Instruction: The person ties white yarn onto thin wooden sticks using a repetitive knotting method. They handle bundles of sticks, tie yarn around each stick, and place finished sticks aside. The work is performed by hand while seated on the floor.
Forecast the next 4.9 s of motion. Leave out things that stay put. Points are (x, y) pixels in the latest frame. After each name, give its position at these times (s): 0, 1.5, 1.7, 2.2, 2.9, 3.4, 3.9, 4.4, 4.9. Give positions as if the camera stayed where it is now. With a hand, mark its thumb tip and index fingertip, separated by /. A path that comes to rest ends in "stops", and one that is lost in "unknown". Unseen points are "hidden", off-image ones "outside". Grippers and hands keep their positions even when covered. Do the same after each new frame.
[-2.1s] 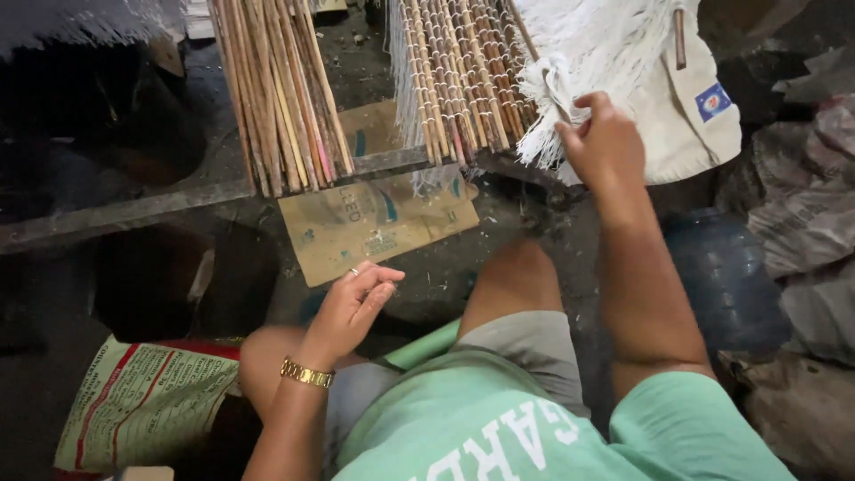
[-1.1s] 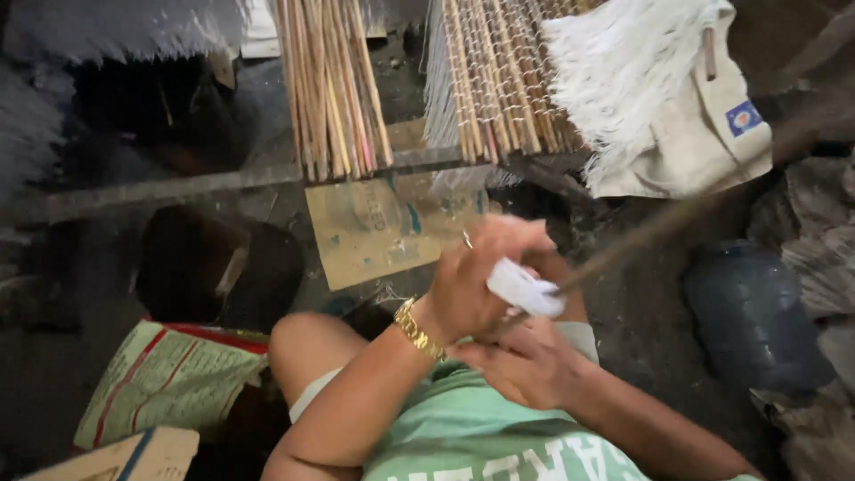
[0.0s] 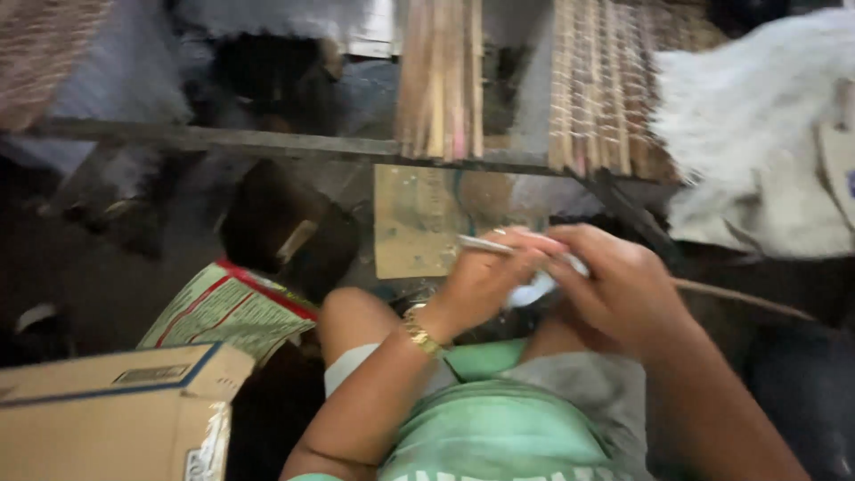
thin wooden stick: (655, 279) (506, 155) (507, 171) (501, 204) (499, 206) (505, 215) (507, 218) (507, 225) (513, 214)
small bundle of white yarn: (537, 283) (541, 232) (547, 224) (539, 268) (539, 271) (529, 263) (533, 264) (526, 278) (530, 270)
right hand: (550, 267)/(540, 239) (580, 195)/(570, 187) (595, 192)/(571, 190) (573, 232)/(572, 227) (571, 229)/(570, 238) (557, 237)/(567, 237) (546, 241)/(566, 239) (550, 241)/(562, 241) (568, 231)/(567, 233)

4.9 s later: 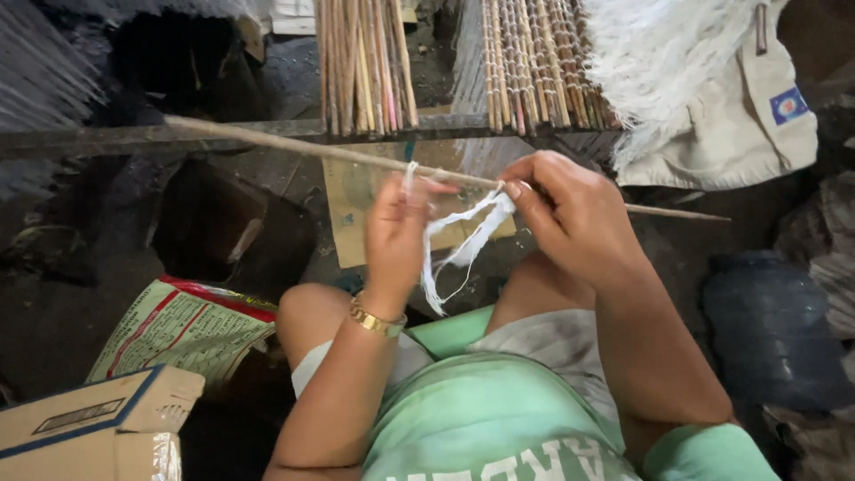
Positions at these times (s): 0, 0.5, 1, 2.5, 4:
thin wooden stick: (452, 176) (440, 177) (484, 169) (492, 86) (395, 146)
small bundle of white yarn: (478, 234) (471, 227) (488, 224) (550, 172) (494, 212)
left hand: (439, 192)/(447, 192) (464, 201)/(470, 199) (398, 172)/(408, 173) (318, 183)/(350, 214) (461, 177)/(461, 170)
right hand: (510, 187)/(510, 189) (486, 200)/(506, 189) (514, 177)/(534, 173) (593, 101)/(611, 96) (521, 180)/(526, 173)

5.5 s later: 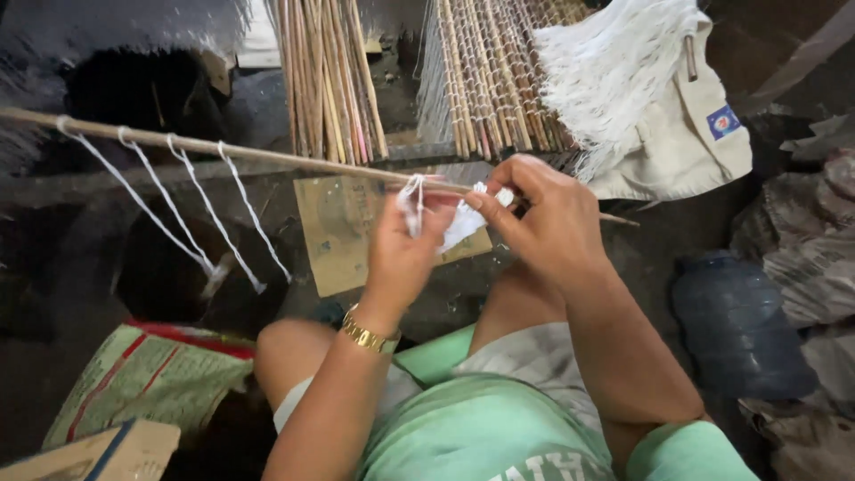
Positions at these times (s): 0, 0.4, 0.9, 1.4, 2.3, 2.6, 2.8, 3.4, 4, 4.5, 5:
thin wooden stick: (327, 166) (313, 165) (343, 174) (328, 155) (382, 149) (404, 89) (441, 59) (353, 162) (328, 157) (300, 152) (285, 141)
small bundle of white yarn: (465, 218) (450, 222) (471, 233) (454, 229) (453, 223) (490, 186) (519, 179) (468, 236) (466, 219) (483, 218) (477, 228)
left hand: (440, 208)/(432, 204) (416, 198)/(418, 194) (393, 197)/(384, 192) (354, 178)/(371, 204) (291, 173)/(302, 167) (319, 215)/(349, 242) (342, 244)/(355, 253) (432, 178)/(445, 164) (428, 189)/(445, 191) (472, 203)/(474, 199) (474, 211)/(466, 201)
right hand: (476, 199)/(493, 197) (482, 203)/(503, 202) (490, 198)/(523, 200) (472, 197)/(489, 199) (502, 173)/(508, 167) (545, 120)/(555, 111) (565, 93)/(573, 85) (514, 184)/(505, 186) (504, 199)/(515, 190) stops

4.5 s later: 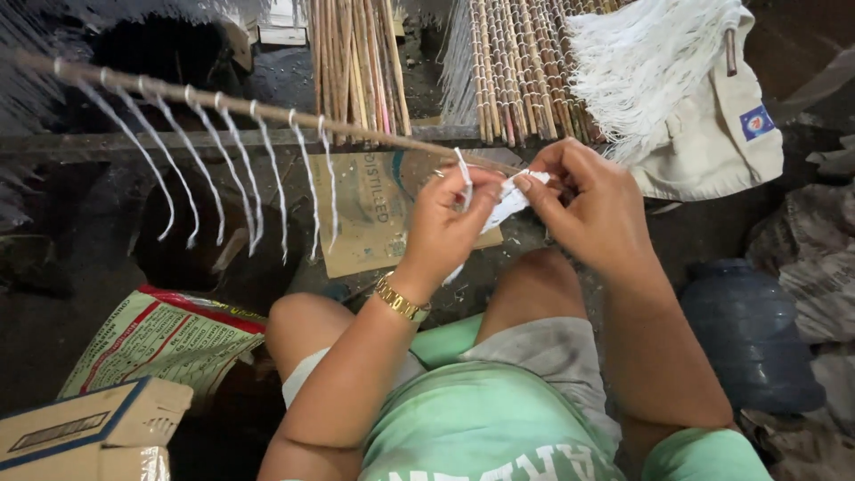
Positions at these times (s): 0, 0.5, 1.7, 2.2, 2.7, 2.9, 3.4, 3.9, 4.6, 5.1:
thin wooden stick: (327, 124) (312, 113) (310, 112) (315, 114) (301, 110) (268, 102) (289, 111) (307, 74) (252, 135) (257, 123)
small bundle of white yarn: (505, 203) (497, 214) (508, 205) (498, 219) (484, 219) (469, 209) (448, 188) (479, 174) (451, 216) (456, 200)
left hand: (494, 187)/(497, 184) (496, 196)/(489, 186) (499, 196)/(490, 176) (444, 176)/(445, 163) (410, 154)/(431, 181) (363, 148)/(389, 171) (306, 142)/(318, 134) (344, 239)/(356, 244) (427, 185)/(427, 172) (446, 180)/(449, 181)
right hand: (521, 187)/(536, 181) (521, 186)/(539, 180) (531, 173)/(534, 173) (535, 181)/(537, 175) (512, 173)/(515, 172) (491, 169)/(489, 162) (491, 142)/(491, 137) (504, 93)/(503, 85) (493, 146)/(470, 142) (488, 168)/(483, 154)

